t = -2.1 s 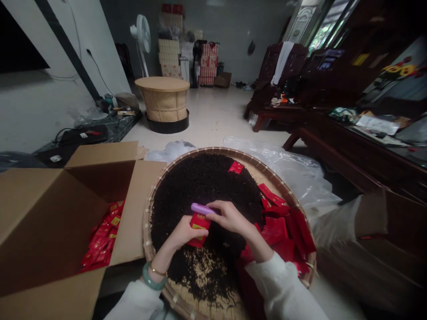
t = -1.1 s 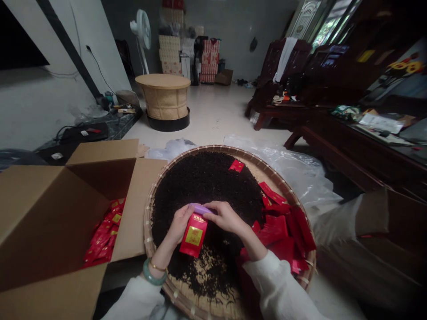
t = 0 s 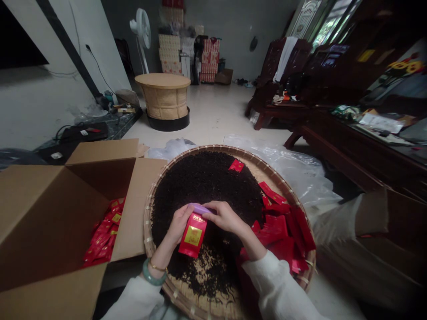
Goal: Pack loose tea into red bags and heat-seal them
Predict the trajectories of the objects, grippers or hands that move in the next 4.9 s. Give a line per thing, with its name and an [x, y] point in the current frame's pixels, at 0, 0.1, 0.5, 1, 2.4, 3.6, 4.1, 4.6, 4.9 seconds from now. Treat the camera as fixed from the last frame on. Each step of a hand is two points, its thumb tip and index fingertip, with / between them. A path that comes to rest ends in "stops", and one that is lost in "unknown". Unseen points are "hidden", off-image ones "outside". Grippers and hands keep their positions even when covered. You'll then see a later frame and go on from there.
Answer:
purple heat sealer: [203, 210] [203, 210] [203, 209] [201, 207] [227, 194] [203, 212] [202, 212] [203, 212] [203, 207]
red tea bag with gold label: [193, 236] [193, 236] [193, 235] [194, 234] [197, 220] [196, 233] [195, 235] [195, 235] [194, 227]
left hand: [195, 205]/[200, 207] [195, 205]/[200, 207] [195, 205]/[200, 207] [203, 215]/[200, 205] [205, 218]/[202, 211] [197, 206]/[199, 204] [197, 207]/[198, 207] [197, 207]/[198, 207] [200, 209]/[199, 205]
right hand: [202, 215]/[198, 209] [202, 215]/[198, 209] [202, 215]/[198, 209] [204, 212]/[200, 205] [228, 199]/[230, 189] [205, 216]/[201, 211] [204, 216]/[199, 211] [204, 216]/[200, 212] [205, 212]/[201, 207]

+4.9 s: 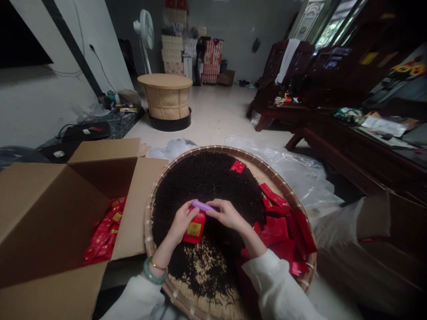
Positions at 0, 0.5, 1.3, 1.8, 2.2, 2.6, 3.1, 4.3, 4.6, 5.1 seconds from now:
purple heat sealer: [205, 207] [235, 192] [242, 196] stops
red tea bag with gold label: [195, 228] [193, 213] [199, 223] [80, 228] [89, 249] stops
red tea bag with gold label: hidden hidden hidden hidden [270, 195] [228, 192] [204, 222] [199, 227] [207, 229] [209, 223]
left hand: [201, 210]/[200, 205] [195, 204]/[196, 203] [189, 202]/[191, 203] [184, 202]/[184, 198] [191, 204]/[191, 201] [197, 205]/[201, 204] [203, 216]/[203, 216] [204, 217]/[206, 219] [207, 223]/[210, 226] [206, 229]/[216, 212]
right hand: [206, 213]/[202, 207] [233, 195]/[235, 185] [205, 201]/[208, 206] [230, 187]/[230, 177] [264, 203]/[264, 200] [246, 195]/[244, 190] [211, 217]/[208, 201] [210, 221]/[206, 224] [201, 235]/[203, 243] [211, 218]/[199, 225]

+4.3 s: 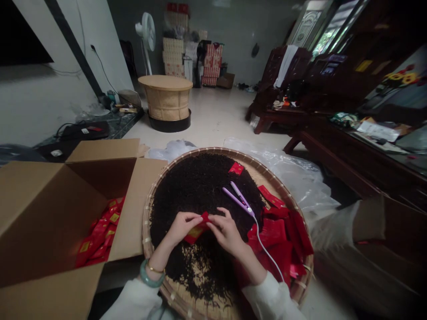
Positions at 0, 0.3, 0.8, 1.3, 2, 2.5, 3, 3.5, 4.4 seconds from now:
red tea bag with gold label: [197, 228] [206, 231] [208, 224] [202, 220] [190, 209] [189, 209] [192, 210] [192, 212] [188, 210]
handful of loose dark tea: hidden hidden hidden hidden hidden [207, 212] [220, 201] [210, 199] hidden
left hand: [202, 218]/[205, 220] [206, 224]/[209, 228] [205, 231]/[214, 214] [196, 224]/[205, 209] [190, 211]/[190, 197] [190, 211]/[190, 198] [191, 213]/[192, 199] [193, 215]/[195, 200] [193, 211]/[188, 196]
right hand: [209, 222]/[205, 225] [200, 236]/[202, 245] [210, 219]/[198, 226] [209, 211]/[191, 214] [192, 219]/[194, 198] [194, 212]/[197, 206] [227, 189]/[218, 188] [225, 186]/[210, 186] [216, 225]/[217, 200]

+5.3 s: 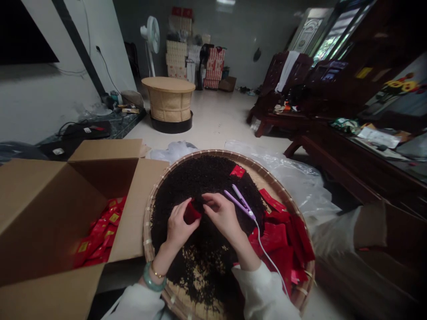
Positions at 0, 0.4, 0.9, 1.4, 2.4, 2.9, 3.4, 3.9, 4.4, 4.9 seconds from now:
red tea bag with gold label: [191, 212] [193, 213] [200, 214] [195, 212] [204, 218] [204, 221] [202, 225] [200, 227] [198, 225] [201, 231]
left hand: [196, 215]/[191, 198] [196, 216]/[193, 201] [198, 221]/[197, 203] [199, 218]/[194, 202] [208, 234]/[207, 216] [207, 235]/[206, 211] [209, 236]/[207, 214] [208, 231]/[206, 219] [205, 223]/[203, 216] [207, 232]/[205, 224]
right hand: [206, 206]/[200, 197] [195, 227]/[192, 215] [203, 220]/[202, 216] [215, 207]/[218, 206] [212, 206]/[216, 217] [206, 207]/[217, 218] [206, 210]/[212, 221] [204, 217]/[208, 223] [204, 214]/[205, 202] [203, 212]/[201, 214]

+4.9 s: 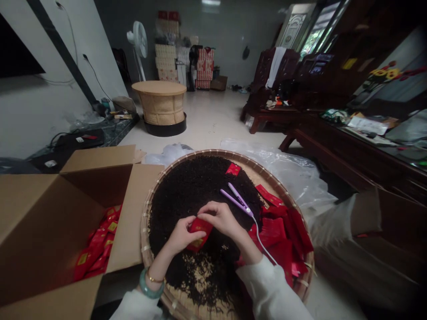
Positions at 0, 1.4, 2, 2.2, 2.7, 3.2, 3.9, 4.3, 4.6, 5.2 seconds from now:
purple heat sealer: [237, 199] [237, 199] [237, 199] [237, 199] [233, 194] [206, 210] [198, 217] stops
red tea bag with gold label: [198, 233] [195, 235] [197, 238] [197, 236] [194, 231] [195, 233] [193, 238] [192, 240] [194, 235] [192, 241]
left hand: [205, 233]/[203, 225] [198, 218]/[195, 220] [201, 219]/[197, 225] [205, 226]/[203, 220] [205, 228]/[201, 220] [206, 231]/[203, 223] [196, 215]/[197, 213] [196, 215]/[197, 214] [205, 227]/[201, 221] [194, 212]/[198, 213]
right hand: [198, 214]/[197, 216] [203, 221]/[201, 219] [203, 219]/[203, 223] [201, 218]/[200, 222] [232, 201]/[237, 190] [210, 220]/[207, 206] [201, 223]/[196, 218] stops

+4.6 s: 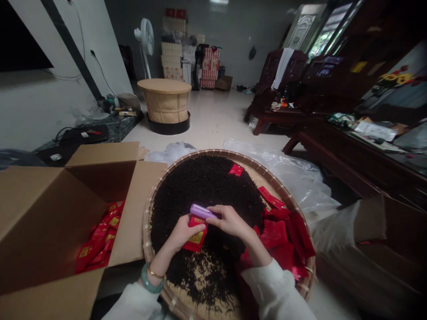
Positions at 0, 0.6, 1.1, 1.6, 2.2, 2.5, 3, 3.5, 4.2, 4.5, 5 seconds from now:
purple heat sealer: [204, 212] [203, 214] [203, 214] [203, 214] [203, 216] [203, 216] [203, 215] [214, 203] [231, 205] stops
red tea bag with gold label: [195, 234] [194, 239] [193, 240] [192, 241] [192, 240] [192, 240] [192, 240] [194, 235] [194, 233] [193, 229] [94, 209]
left hand: [207, 226]/[203, 220] [197, 210]/[200, 212] [197, 211]/[200, 212] [196, 210]/[199, 213] [197, 211]/[199, 213] [197, 211]/[199, 214] [196, 212]/[199, 214] [201, 215]/[198, 213] [197, 211]/[197, 215] [191, 207]/[192, 204] [182, 204]/[182, 201]
right hand: [206, 220]/[201, 213] [204, 221]/[201, 216] [203, 221]/[200, 216] [203, 221]/[199, 217] [203, 221]/[199, 217] [203, 221]/[199, 217] [203, 221]/[199, 218] [214, 209]/[213, 201] [201, 211]/[200, 216] [204, 208]/[205, 212] [197, 193]/[191, 190]

